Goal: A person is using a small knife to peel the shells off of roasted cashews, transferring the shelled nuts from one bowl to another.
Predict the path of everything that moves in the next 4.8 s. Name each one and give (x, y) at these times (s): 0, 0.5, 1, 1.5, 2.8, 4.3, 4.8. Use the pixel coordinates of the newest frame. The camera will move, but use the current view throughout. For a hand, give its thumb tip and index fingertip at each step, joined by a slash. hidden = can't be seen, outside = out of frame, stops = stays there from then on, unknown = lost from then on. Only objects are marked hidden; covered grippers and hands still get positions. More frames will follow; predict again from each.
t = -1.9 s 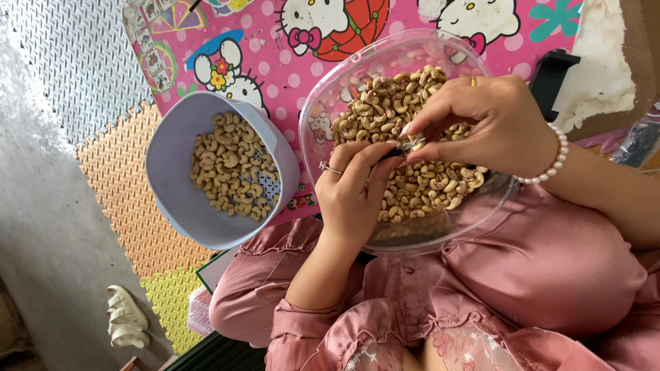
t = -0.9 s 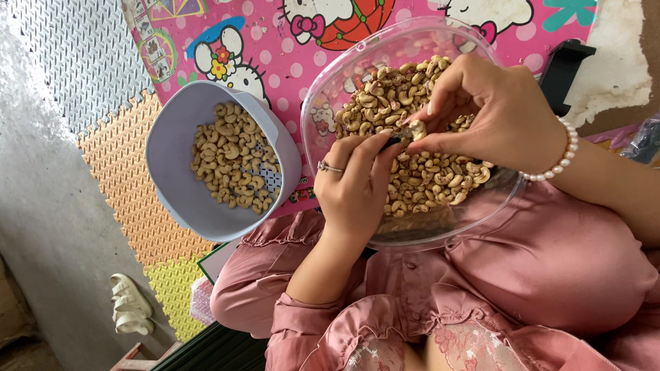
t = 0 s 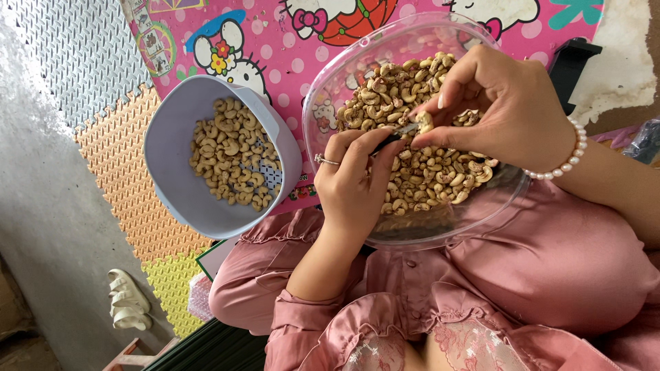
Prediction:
right hand: (418, 145)/(450, 101) (419, 142)/(449, 103) (416, 141)/(448, 105) (415, 141)/(449, 105) (415, 139)/(418, 93) (417, 142)/(421, 108) (418, 141)/(419, 109)

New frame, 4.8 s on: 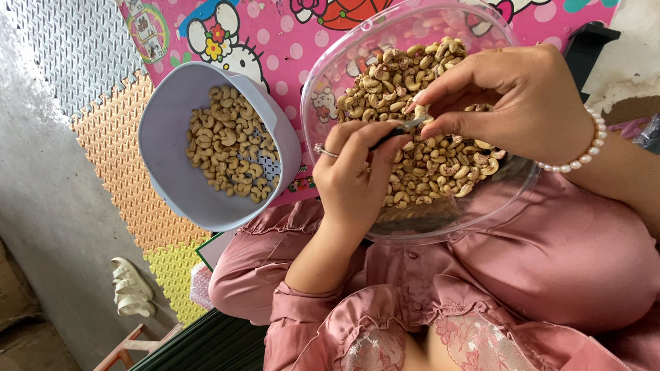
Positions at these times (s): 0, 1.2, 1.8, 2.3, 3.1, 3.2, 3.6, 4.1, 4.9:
small black-handled knife: (394, 131) (395, 132) (383, 128) (398, 129) (379, 129) (385, 135) (351, 147) (308, 146) (192, 190)
cashew nut: (422, 113) (422, 114) (424, 117) (425, 115) (426, 99) (432, 99) (398, 121) (343, 115) hidden
left hand: (400, 136)/(392, 123) (402, 137)/(393, 125) (388, 130)/(381, 120) (399, 131)/(395, 121) (387, 130)/(381, 118) (397, 142)/(387, 118) (411, 143)/(396, 112) (347, 123)/(348, 107) (193, 166)/(173, 144)
right hand: (423, 133)/(425, 99) (426, 133)/(429, 97) (429, 144)/(436, 95) (423, 132)/(420, 96) (417, 115)/(431, 89) (420, 112)/(438, 90) (406, 126)/(408, 117) (422, 78)/(399, 79) (395, 83)/(386, 88)

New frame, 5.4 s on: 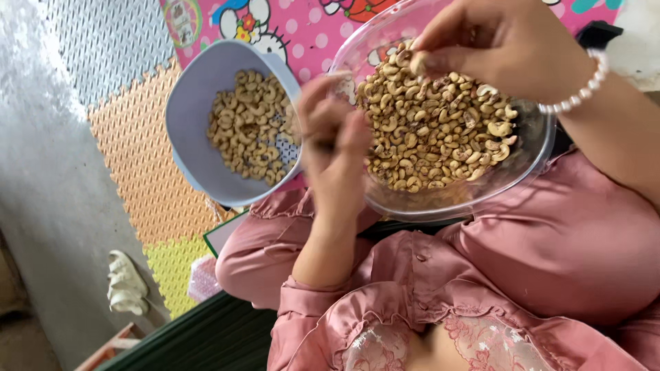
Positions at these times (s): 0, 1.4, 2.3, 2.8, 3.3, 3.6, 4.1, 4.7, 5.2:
small black-handled knife: (325, 142) (401, 118) (420, 107) stops
cashew nut: (419, 63) (448, 84) (448, 87) (448, 85) (449, 81) (449, 82) (448, 85) (447, 88) (446, 93)
left hand: (359, 113)/(340, 88) (429, 121)/(414, 100) (419, 114)/(416, 103) (417, 113)/(414, 102) (417, 114)/(415, 104) stops
right hand: (426, 70)/(421, 50) (445, 103)/(434, 71) (444, 109)/(440, 77) (446, 111)/(439, 75) (444, 104)/(461, 64) (446, 105)/(485, 63) (447, 106)/(483, 65) (447, 106)/(483, 70) (446, 109)/(483, 76)

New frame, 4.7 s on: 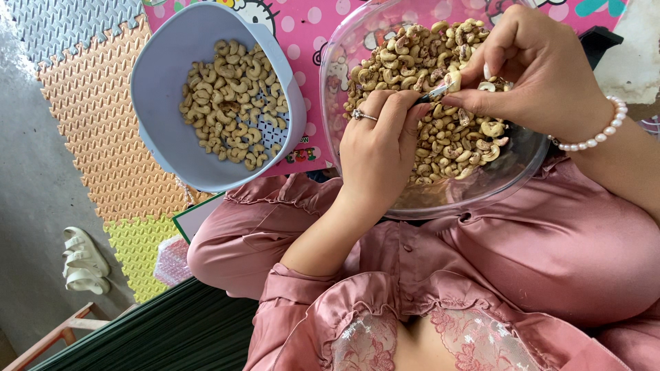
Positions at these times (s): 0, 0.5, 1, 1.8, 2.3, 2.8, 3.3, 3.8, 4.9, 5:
right hand: (450, 101)/(494, 66) (449, 104)/(493, 72) (452, 109)/(492, 80) (457, 105)/(474, 74) (457, 110)/(477, 83) (460, 105)/(481, 73) (459, 106)/(479, 74) (460, 94)/(462, 72) stops

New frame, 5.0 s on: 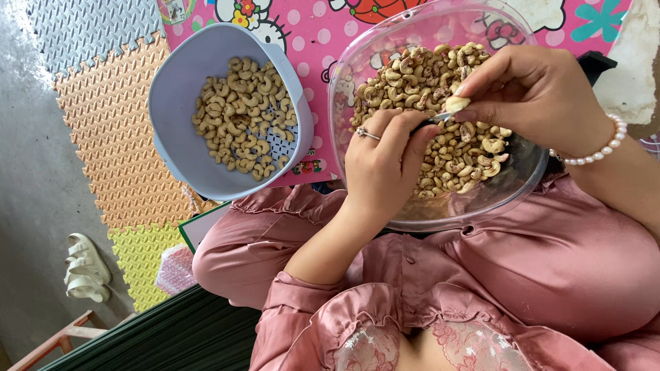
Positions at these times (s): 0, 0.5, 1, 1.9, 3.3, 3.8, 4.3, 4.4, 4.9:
right hand: (460, 116)/(467, 91) (463, 121)/(473, 98) (456, 126)/(461, 106) (457, 120)/(471, 96) (460, 123)/(449, 93) (460, 134)/(454, 99) stops

